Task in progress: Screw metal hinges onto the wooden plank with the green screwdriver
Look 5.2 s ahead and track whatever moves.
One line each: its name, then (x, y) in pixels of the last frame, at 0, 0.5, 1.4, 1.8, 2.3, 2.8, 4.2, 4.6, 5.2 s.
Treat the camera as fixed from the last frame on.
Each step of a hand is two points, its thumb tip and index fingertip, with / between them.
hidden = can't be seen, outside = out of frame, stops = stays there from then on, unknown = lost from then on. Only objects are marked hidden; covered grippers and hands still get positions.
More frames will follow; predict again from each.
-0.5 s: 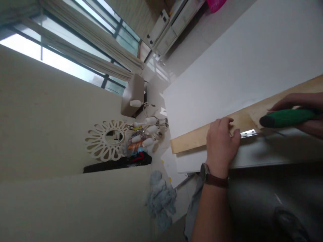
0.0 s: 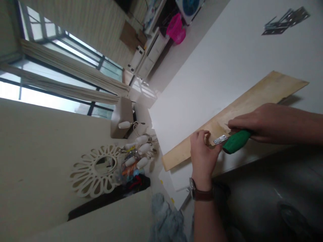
green screwdriver: (239, 139) (240, 140) (242, 141) (223, 109) (208, 117) (206, 121) (209, 124) (207, 126) (206, 128)
left hand: (218, 144)/(212, 135) (215, 145)/(211, 132) (206, 142)/(209, 130) (204, 144)/(209, 130) (203, 140)/(209, 132) (209, 141)/(215, 133) (210, 140)/(217, 132) (212, 141)/(216, 129) (211, 144)/(217, 132)

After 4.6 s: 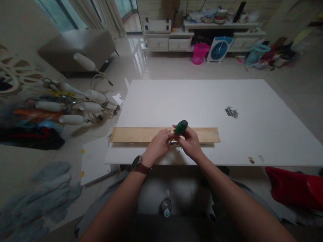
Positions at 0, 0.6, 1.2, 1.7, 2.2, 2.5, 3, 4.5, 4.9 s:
green screwdriver: (179, 130) (177, 130) (186, 135) (182, 135) (183, 134) (179, 131) (176, 129) stops

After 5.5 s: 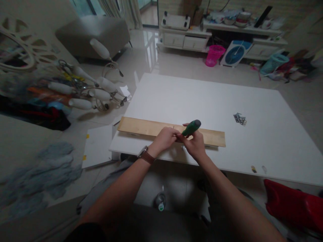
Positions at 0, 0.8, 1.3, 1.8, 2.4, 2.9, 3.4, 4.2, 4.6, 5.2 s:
green screwdriver: (189, 130) (186, 129) (186, 126) (185, 125) (185, 128) (185, 126) (185, 129) (189, 130) (187, 129) (182, 130)

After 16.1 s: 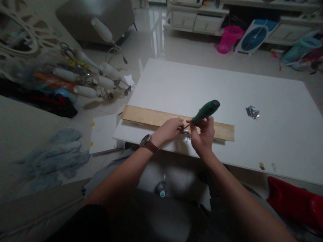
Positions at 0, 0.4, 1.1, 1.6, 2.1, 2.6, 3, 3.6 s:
green screwdriver: (201, 115) (203, 115) (194, 125) (184, 128) (183, 129) (182, 130) stops
right hand: (190, 124)/(196, 117) (190, 123)/(197, 116) (189, 128)/(191, 126) (184, 130)/(184, 130) stops

